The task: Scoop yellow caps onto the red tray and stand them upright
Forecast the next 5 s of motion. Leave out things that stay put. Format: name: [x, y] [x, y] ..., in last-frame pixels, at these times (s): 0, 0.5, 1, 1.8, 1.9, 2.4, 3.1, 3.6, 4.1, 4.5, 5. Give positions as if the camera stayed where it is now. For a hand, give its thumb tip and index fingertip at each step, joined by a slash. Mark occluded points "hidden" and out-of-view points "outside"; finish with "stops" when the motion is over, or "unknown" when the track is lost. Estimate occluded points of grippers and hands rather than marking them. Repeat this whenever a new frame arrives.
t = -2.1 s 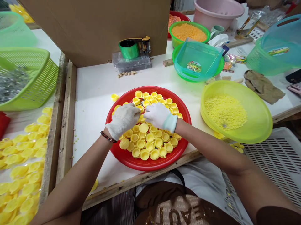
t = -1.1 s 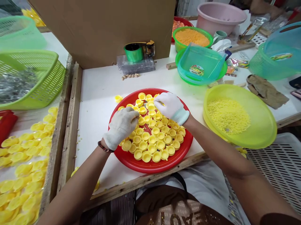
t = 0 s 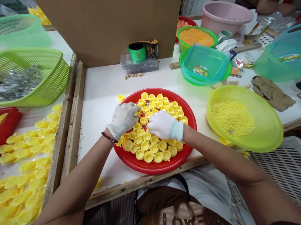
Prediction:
left hand: [137, 114]/[137, 112] [135, 107]/[136, 108] [131, 105]/[134, 107] [127, 107]/[129, 111] [127, 109]/[129, 112] [125, 108]/[128, 109] [120, 116]/[124, 116] [132, 120]/[130, 122] [132, 120]/[131, 120] [133, 122]/[133, 120] [134, 117]/[133, 118]
right hand: [150, 129]/[153, 128] [149, 113]/[149, 115] [149, 101]/[144, 100] [140, 98]/[141, 98] [140, 97]/[141, 98] [142, 104]/[141, 104] [160, 115]/[157, 117] [196, 129]/[192, 125] stops

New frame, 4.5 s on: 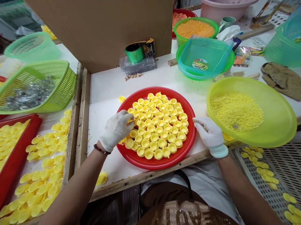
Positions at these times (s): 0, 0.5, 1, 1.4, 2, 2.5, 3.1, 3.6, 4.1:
left hand: [133, 121]/[133, 119] [132, 116]/[132, 118] [134, 119]/[134, 119] [136, 118]/[135, 117] [162, 137]/[162, 120] [139, 134]/[137, 124] [109, 132]/[106, 124] [119, 131]/[122, 129] [119, 127]/[125, 125]
right hand: [196, 124]/[192, 120] [196, 124]/[192, 120] [196, 123]/[192, 120] [196, 124]/[193, 120] [184, 129]/[180, 121] [171, 134]/[168, 124] [127, 126]/[133, 125] [132, 125]/[133, 128] [137, 124]/[137, 126]

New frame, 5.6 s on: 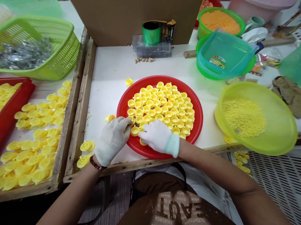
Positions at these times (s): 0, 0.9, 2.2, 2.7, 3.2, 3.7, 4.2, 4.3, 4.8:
yellow plastic cap: [111, 119] [111, 119] [134, 130] hidden hidden hidden hidden hidden hidden
yellow plastic cap: hidden hidden hidden [186, 132] [197, 148] [189, 121] hidden hidden hidden
left hand: [130, 125]/[131, 124] [155, 129]/[154, 113] [136, 132]/[138, 126] [187, 135]/[182, 124] [194, 145]/[191, 137] [191, 143]/[190, 135] [188, 147]/[188, 137] [179, 145]/[181, 135] [131, 131]/[131, 127]
right hand: [143, 137]/[145, 137] [165, 134]/[165, 112] [195, 108]/[166, 97] [227, 99]/[187, 87] [193, 150]/[191, 145] [191, 122]/[190, 120] [191, 126]/[191, 128] [194, 126]/[193, 129] [180, 124]/[178, 122]

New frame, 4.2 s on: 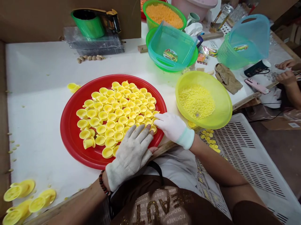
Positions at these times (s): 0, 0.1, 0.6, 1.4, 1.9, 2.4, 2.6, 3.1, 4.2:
yellow plastic cap: [73, 88] [73, 88] [73, 88] [73, 88] [73, 88] [70, 109] [94, 140] hidden hidden
left hand: [154, 147]/[154, 136] [145, 148]/[145, 137] [85, 152]/[85, 146] [82, 150]/[86, 149] unknown
right hand: [157, 124]/[157, 125] [159, 123]/[159, 126] [142, 126]/[141, 124] [100, 154]/[100, 152] [92, 160]/[96, 156] [97, 163]/[97, 154] [101, 171]/[100, 159] [113, 160]/[110, 149] [134, 141]/[133, 118]

